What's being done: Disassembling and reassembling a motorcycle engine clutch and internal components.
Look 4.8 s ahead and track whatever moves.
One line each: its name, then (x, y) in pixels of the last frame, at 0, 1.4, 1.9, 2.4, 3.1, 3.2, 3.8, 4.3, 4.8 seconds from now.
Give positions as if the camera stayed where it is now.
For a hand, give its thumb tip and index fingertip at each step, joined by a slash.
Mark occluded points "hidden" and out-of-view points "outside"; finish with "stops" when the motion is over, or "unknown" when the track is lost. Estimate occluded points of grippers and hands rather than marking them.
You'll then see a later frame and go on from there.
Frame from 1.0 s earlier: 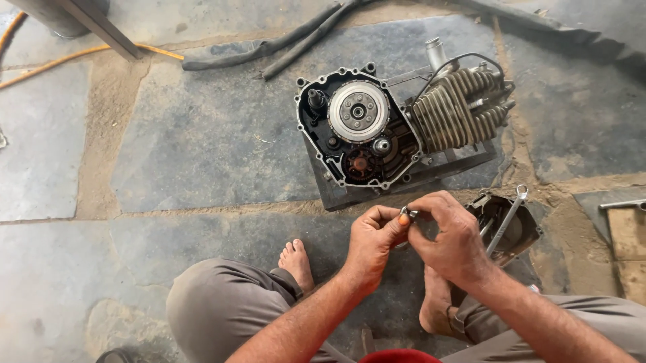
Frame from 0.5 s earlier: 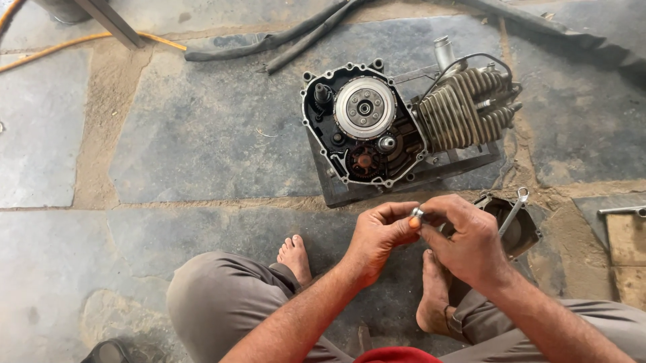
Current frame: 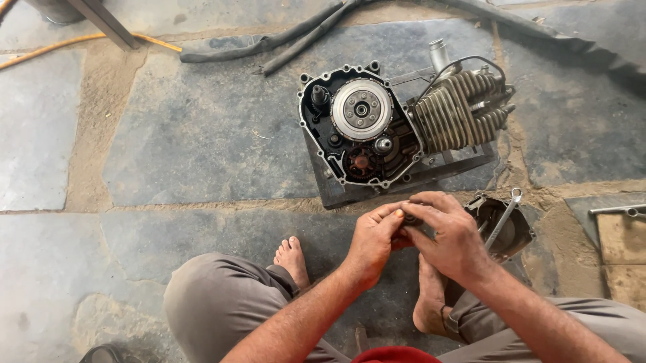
left hand: (401, 211)/(415, 206) (413, 214)/(418, 204) (416, 216)/(422, 207) (412, 212)/(417, 217) (411, 217)/(420, 204) (415, 221)/(421, 204) (409, 218)/(413, 215) (385, 197)/(411, 205) (415, 219)/(412, 205)
right hand: (408, 230)/(407, 205) (423, 226)/(421, 211) (425, 225)/(425, 213) (419, 231)/(419, 215) (425, 226)/(427, 197) (425, 225)/(424, 199) (423, 237)/(419, 211) (421, 232)/(420, 206) (418, 224)/(428, 214)

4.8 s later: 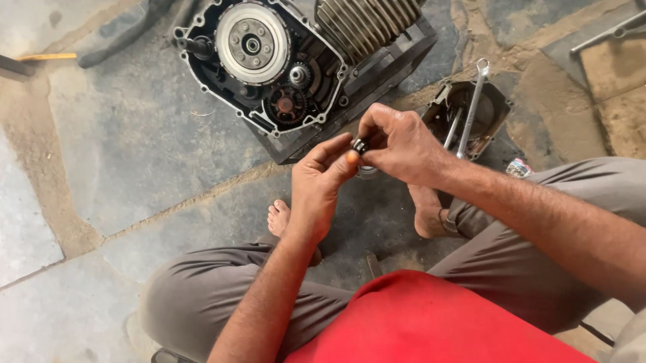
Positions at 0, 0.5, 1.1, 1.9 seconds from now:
small metal bearing with center pin: (359, 146) (369, 170) (408, 167) hidden
left hand: (351, 154)/(350, 136) (364, 175)/(363, 170) (384, 192)/(367, 166) (386, 216)/(385, 195)
right hand: (359, 156)/(367, 140) (364, 182)/(357, 164) (406, 180)/(402, 166) unknown

